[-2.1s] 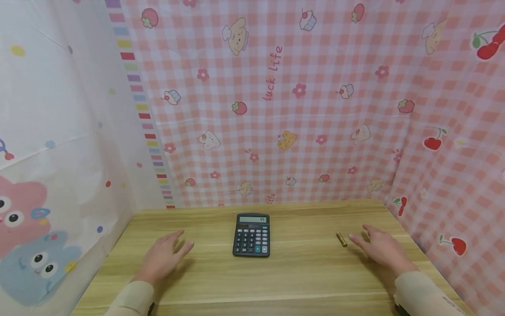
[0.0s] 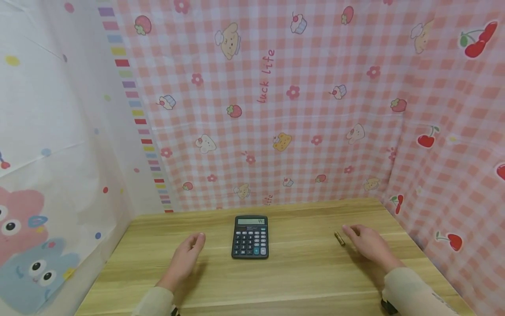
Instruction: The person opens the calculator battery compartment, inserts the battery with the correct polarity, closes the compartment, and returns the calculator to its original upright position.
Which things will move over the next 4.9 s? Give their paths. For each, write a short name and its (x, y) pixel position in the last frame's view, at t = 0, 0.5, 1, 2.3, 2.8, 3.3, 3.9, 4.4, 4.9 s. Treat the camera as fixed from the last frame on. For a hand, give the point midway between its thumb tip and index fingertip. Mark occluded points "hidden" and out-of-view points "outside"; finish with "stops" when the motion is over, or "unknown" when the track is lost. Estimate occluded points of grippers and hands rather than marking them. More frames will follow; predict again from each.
left hand: (204, 230) (204, 231) (209, 230) (226, 231) (229, 231) (229, 230) stops
right hand: (341, 223) (340, 223) (337, 218) (305, 223) (291, 226) (278, 228) (272, 228) stops

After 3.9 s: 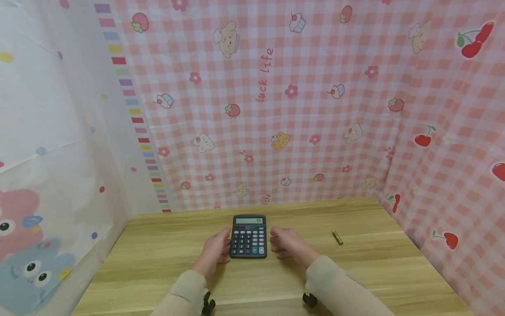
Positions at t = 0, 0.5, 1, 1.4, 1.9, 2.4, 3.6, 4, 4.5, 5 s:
black desktop calculator: (249, 236) (249, 236) (249, 236) (249, 236) (249, 237) (250, 236) (250, 235) (252, 234) (257, 235) (261, 237)
left hand: (229, 227) (230, 227) (230, 227) (230, 226) (231, 225) (232, 226) (235, 226) (238, 228) (243, 236) (245, 241)
right hand: (270, 227) (269, 226) (268, 226) (268, 225) (268, 225) (265, 233) (263, 236) (265, 235) (271, 235) (276, 237)

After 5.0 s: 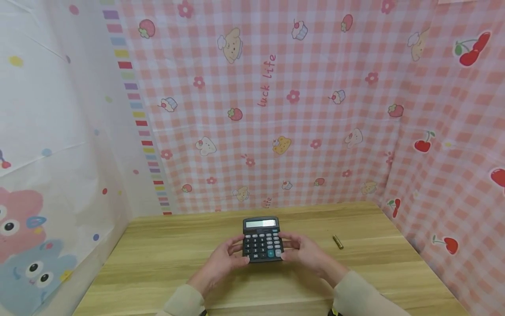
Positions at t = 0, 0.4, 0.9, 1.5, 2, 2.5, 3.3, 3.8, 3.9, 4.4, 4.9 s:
black desktop calculator: (262, 240) (265, 244) (264, 246) (264, 245) (265, 244) (265, 243) (267, 244) (270, 247) (270, 248) (271, 248) (275, 246)
left hand: (246, 244) (248, 248) (248, 251) (248, 249) (248, 247) (249, 247) (251, 247) (254, 252) stops
right hand: (277, 240) (280, 245) (280, 247) (280, 245) (280, 243) (281, 234) (287, 231) stops

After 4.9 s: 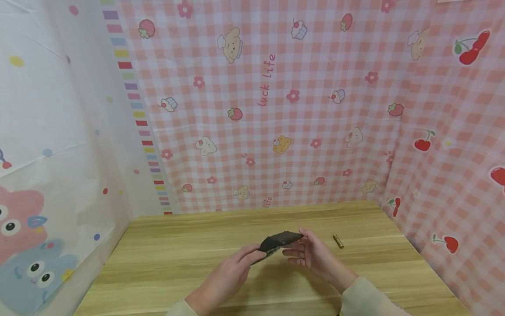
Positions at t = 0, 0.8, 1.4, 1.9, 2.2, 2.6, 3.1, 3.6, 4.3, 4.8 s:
black desktop calculator: (275, 245) (271, 252) (270, 255) (269, 251) (270, 253) (271, 256) (271, 259) (272, 263) (266, 269) (266, 270)
left hand: (256, 255) (247, 247) (246, 245) (244, 250) (246, 255) (252, 262) (253, 266) (249, 264) (259, 267) (263, 267)
right hand: (290, 232) (287, 238) (289, 241) (287, 239) (286, 238) (286, 239) (285, 239) (286, 243) (281, 247) (280, 247)

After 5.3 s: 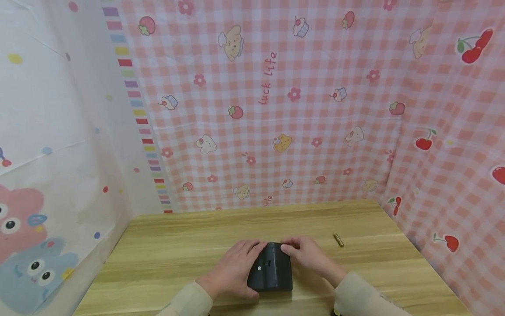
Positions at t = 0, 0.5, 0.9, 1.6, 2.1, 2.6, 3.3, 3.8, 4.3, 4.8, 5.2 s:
left hand: (262, 262) (260, 262) (260, 261) (259, 261) (259, 262) (259, 262) (260, 259) (251, 265) (248, 270) (251, 266) (252, 267)
right hand: (277, 241) (276, 254) (278, 258) (275, 260) (276, 260) (276, 261) (275, 257) (271, 255) (266, 262) (262, 265) (263, 266)

